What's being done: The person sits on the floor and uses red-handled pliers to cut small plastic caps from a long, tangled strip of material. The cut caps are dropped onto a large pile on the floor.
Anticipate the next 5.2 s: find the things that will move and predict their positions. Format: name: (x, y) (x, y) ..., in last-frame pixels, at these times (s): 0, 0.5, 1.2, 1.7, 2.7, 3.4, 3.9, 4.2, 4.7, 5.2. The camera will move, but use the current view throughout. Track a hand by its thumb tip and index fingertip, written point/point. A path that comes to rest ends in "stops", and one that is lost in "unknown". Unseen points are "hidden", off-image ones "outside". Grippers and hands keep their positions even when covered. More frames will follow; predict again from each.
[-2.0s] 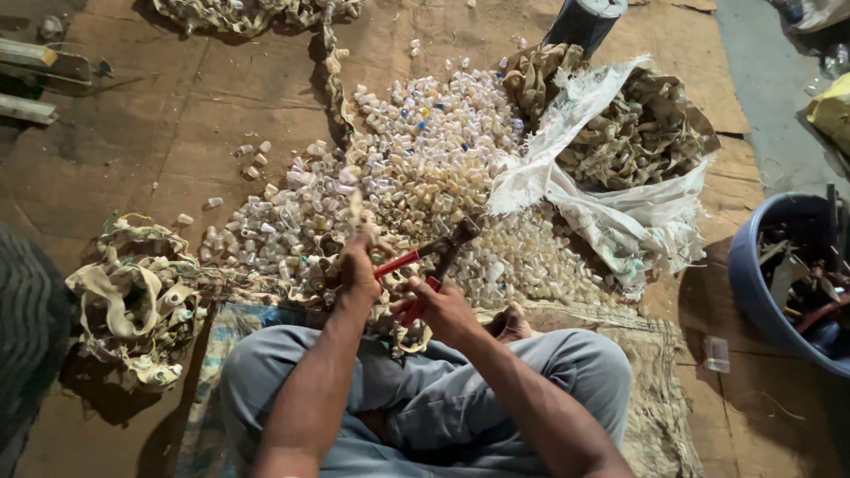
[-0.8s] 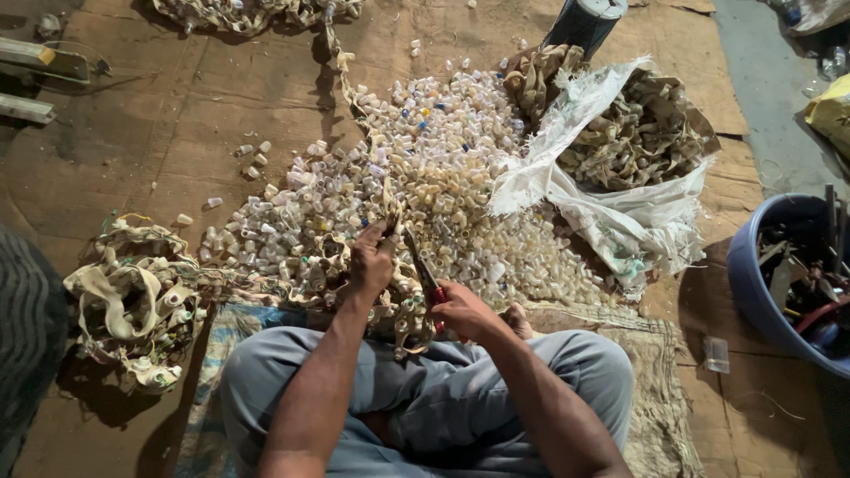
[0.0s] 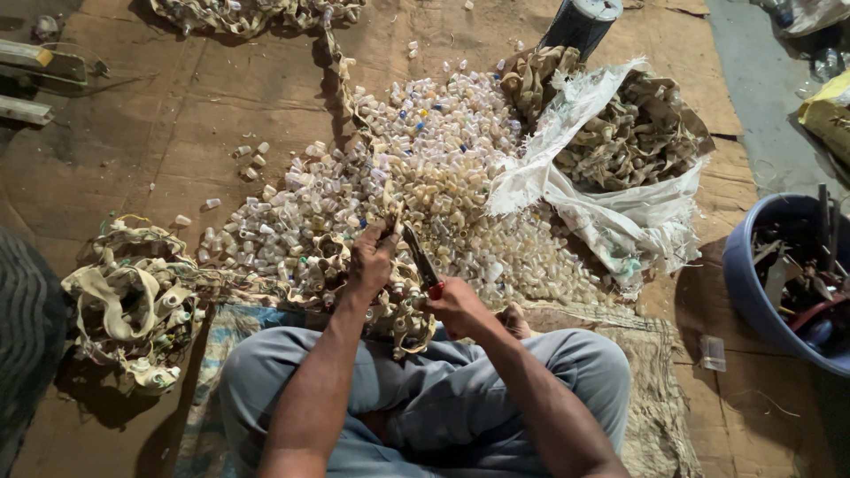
red-handled pliers: (425, 271) (410, 267) (401, 272) (402, 279) (423, 273) (413, 270) (457, 281) (458, 302) stops
long tangled beige strip with plastic caps: (390, 216) (373, 220) (371, 225) (366, 223) (367, 233) (328, 226) (377, 246) (399, 276) stops
left hand: (393, 238)/(399, 238) (379, 230)/(385, 229) (367, 226)/(378, 231) (364, 220)/(373, 232) (373, 242)/(383, 245) (329, 226)/(340, 235) (368, 263)/(375, 266) (389, 291)/(399, 297) (400, 276)/(402, 273) (401, 288)/(390, 274)
right hand: (419, 303)/(438, 301) (421, 297)/(418, 294) (410, 302)/(414, 291) (402, 312)/(407, 320) (416, 268)/(411, 280) (403, 284)/(394, 283) (457, 262)/(467, 262) (417, 273)/(408, 276) (418, 292)/(417, 280) (445, 261)/(454, 238)

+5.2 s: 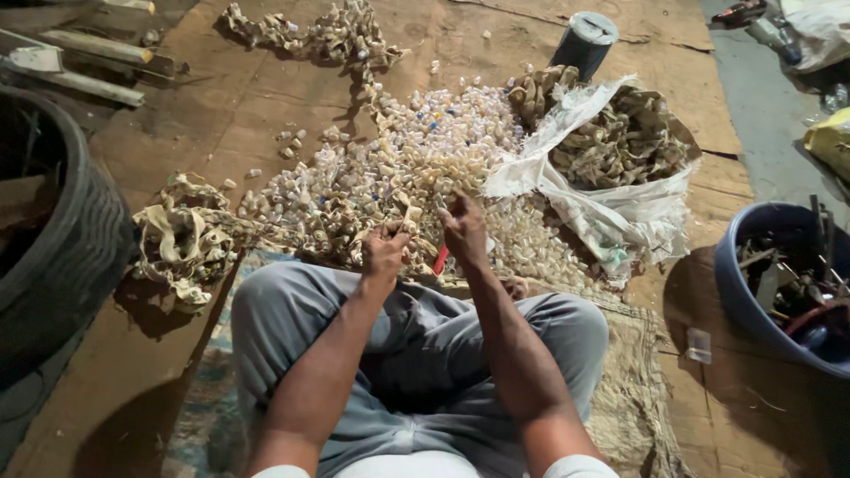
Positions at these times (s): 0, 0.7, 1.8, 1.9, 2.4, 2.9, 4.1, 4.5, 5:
long tangled beige strip with plastic caps: (406, 223) (417, 219) (425, 196) (427, 194) (417, 191) (415, 191) (414, 188) (418, 192) (420, 193)
left hand: (406, 235)/(398, 224) (420, 221)/(419, 223) (407, 200)/(420, 188) (411, 209)/(421, 201) (421, 197)/(422, 205) (422, 195)/(425, 201) (413, 193)/(413, 197) (415, 192)/(414, 193) (419, 193)/(419, 193)
right hand: (443, 208)/(452, 191) (429, 221)/(428, 220) (442, 187)/(435, 189) (445, 181)/(441, 175) (425, 194)/(426, 173) (436, 189)/(435, 183) (429, 191)/(429, 182) (426, 195)/(427, 187) (447, 187)/(445, 178)

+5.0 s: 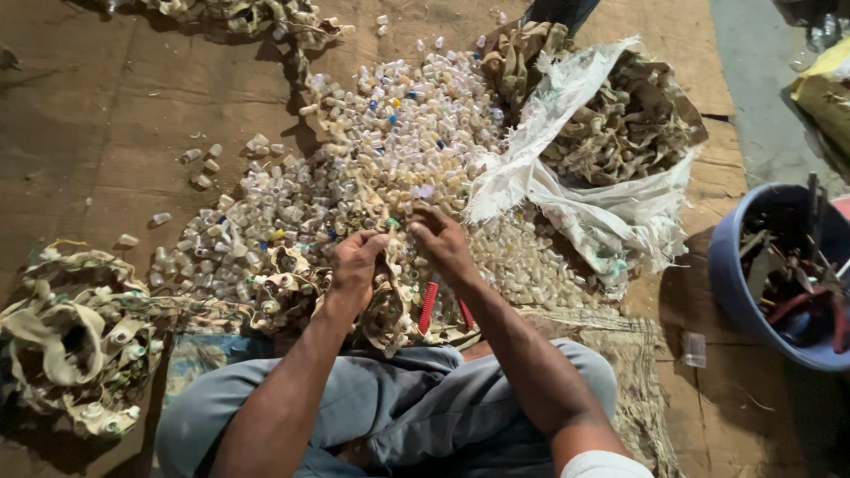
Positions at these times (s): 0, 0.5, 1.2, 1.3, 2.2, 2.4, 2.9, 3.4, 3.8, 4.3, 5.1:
right hand: (419, 229)/(415, 214) (407, 228)/(399, 236) (401, 240)/(399, 231) (404, 240)/(399, 231) (398, 234)/(398, 226) (403, 233)/(401, 235) (418, 220)/(415, 208) (401, 229)/(397, 232) (396, 229)/(395, 229) (417, 218)/(409, 217) (410, 221)/(405, 232)

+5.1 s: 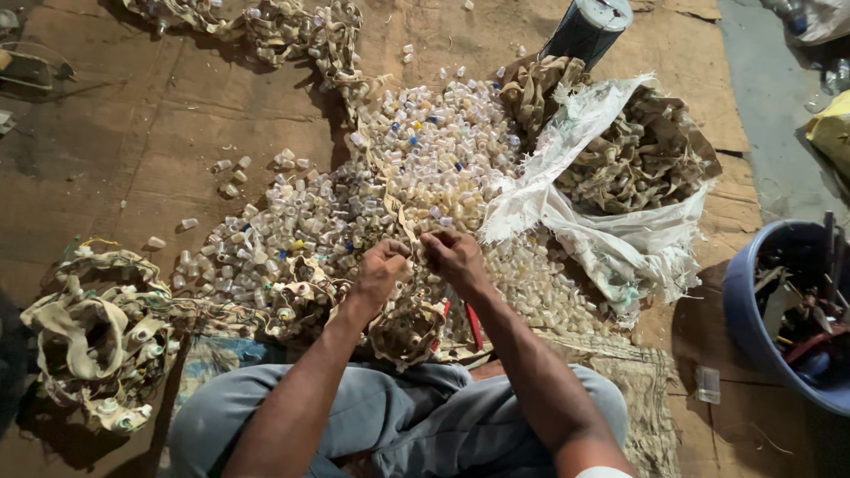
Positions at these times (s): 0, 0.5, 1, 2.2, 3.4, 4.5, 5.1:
long tangled beige strip with plastic caps: (410, 247) (401, 250) (398, 249) (409, 245) (416, 250) (410, 247) (428, 251)
left hand: (403, 262)/(407, 257) (396, 248)/(396, 251) (395, 249)/(394, 253) (412, 253)/(411, 252) (408, 261)/(400, 276) (403, 247)/(408, 245) (416, 264)/(427, 266)
right hand: (431, 235)/(424, 245) (421, 249)/(419, 252) (437, 243)/(431, 230) (428, 236)/(426, 254) (430, 236)/(424, 238) (426, 245)/(422, 243) (436, 227)/(419, 236)

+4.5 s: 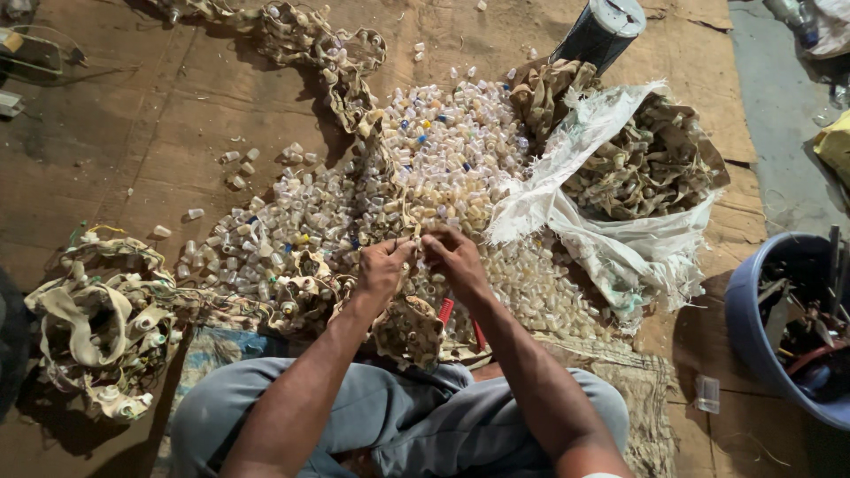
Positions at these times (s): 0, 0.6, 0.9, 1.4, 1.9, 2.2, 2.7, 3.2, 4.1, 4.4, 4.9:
long tangled beige strip with plastic caps: (414, 246) (433, 250) (422, 239) (412, 241) (410, 241) (431, 249) (425, 244) (411, 244) (406, 245) (423, 251) (413, 245)
left hand: (408, 245)/(413, 244) (421, 262)/(432, 265) (403, 244)/(404, 237) (407, 240)/(407, 240) (408, 242)/(410, 242) (426, 263)/(428, 260) (411, 251)/(418, 262) (406, 239)/(409, 246) (409, 243)/(404, 248) (420, 271)/(416, 271) (411, 241)/(411, 244)
right hand: (431, 244)/(426, 242) (441, 226)/(424, 235) (443, 239)/(436, 235) (424, 248)/(429, 236) (445, 240)/(437, 230) (448, 234)/(438, 231) (442, 237)/(434, 230) (427, 252)/(422, 252) (451, 244)/(443, 234) (437, 227)/(423, 234) (422, 244)/(423, 248)

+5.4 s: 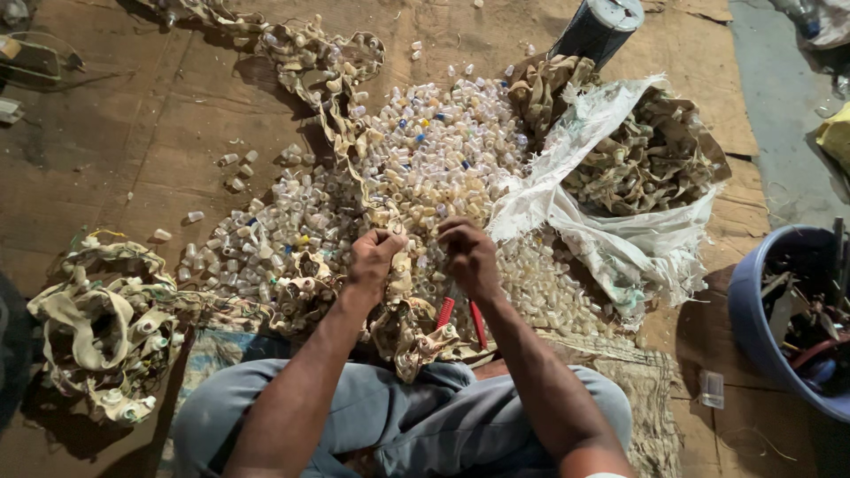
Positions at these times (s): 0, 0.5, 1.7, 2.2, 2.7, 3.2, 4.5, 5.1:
long tangled beige strip with plastic caps: (398, 242) (413, 244) (399, 243) (428, 250) (413, 245) stops
left hand: (404, 235)/(400, 238) (401, 240)/(410, 247) (402, 241)/(400, 240) (417, 267)/(422, 261) (414, 243)/(413, 244) (407, 245)/(406, 249) (414, 244)/(410, 246) (413, 242)/(410, 243)
right hand: (450, 242)/(438, 238) (429, 238)/(421, 243) (452, 238)/(446, 223) (440, 227)/(427, 244) (424, 243)/(421, 248) (425, 244)/(424, 243) (430, 240)/(427, 232) (444, 235)/(440, 230)

